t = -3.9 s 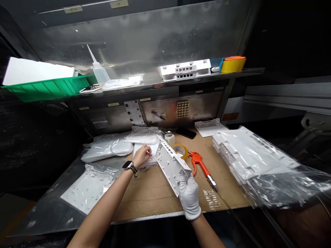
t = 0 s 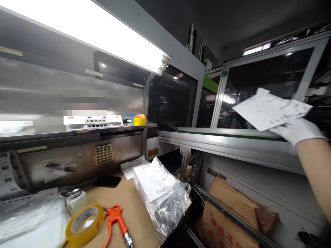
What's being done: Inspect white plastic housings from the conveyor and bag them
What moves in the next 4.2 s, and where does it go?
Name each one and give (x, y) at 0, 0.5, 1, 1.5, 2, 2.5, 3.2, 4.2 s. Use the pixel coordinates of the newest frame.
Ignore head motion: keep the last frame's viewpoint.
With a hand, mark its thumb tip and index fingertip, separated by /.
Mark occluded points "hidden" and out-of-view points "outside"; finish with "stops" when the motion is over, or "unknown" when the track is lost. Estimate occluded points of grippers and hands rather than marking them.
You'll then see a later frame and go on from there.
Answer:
white plastic housing: hidden (95, 202) outside outside outside outside hidden outside

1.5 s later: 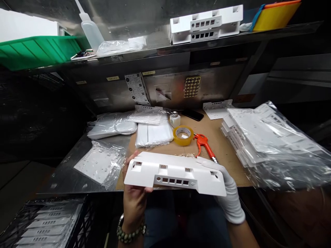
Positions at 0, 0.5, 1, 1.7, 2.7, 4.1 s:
white plastic housing: (175, 174) (158, 171) (136, 168) (132, 173) (159, 165) (160, 171)
left hand: (150, 187)/(134, 156) (126, 169)/(136, 163) (103, 181)/(107, 163) (108, 187)/(106, 167) (108, 172)/(137, 154) (131, 169)/(135, 162)
right hand: (211, 174)/(206, 165) (185, 160)/(182, 152) unknown

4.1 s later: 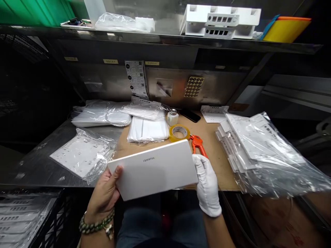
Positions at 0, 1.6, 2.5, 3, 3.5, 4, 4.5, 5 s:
white plastic housing: (154, 169) (168, 160) (143, 154) (140, 157) (135, 165) (133, 171) (147, 184) (150, 181)
small cotton swab: hidden hidden (127, 194) (147, 185) (178, 162) (181, 158) (188, 143) (151, 152)
left hand: (121, 164)/(125, 157) (138, 158)/(151, 151) (126, 148)/(143, 139) (113, 151)/(132, 143) (97, 162)/(113, 156) (92, 166)/(112, 156) (110, 170)/(126, 161) (138, 167)/(147, 154)
right hand: (197, 159)/(193, 157) (202, 150)/(201, 147) (136, 195)/(132, 194) (152, 183)/(150, 186) (180, 165)/(178, 165) (183, 159)/(182, 161) (189, 145)/(188, 143) (161, 157)/(158, 150)

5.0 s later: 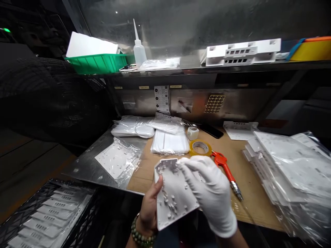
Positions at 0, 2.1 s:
white plastic housing: (174, 192) (192, 198)
left hand: (164, 176)/(171, 165) (134, 167)/(162, 160)
right hand: (187, 168)/(184, 161) (229, 176)/(229, 177)

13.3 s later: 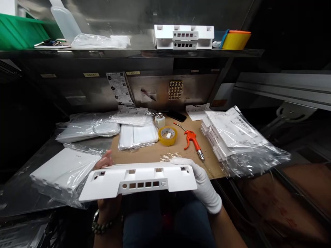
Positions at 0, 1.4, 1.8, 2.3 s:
white plastic housing: (140, 180) (159, 170) (155, 172) (153, 174)
right hand: (179, 173)/(175, 164) (198, 175)/(192, 165) (198, 176)/(192, 163) (196, 178)/(190, 166)

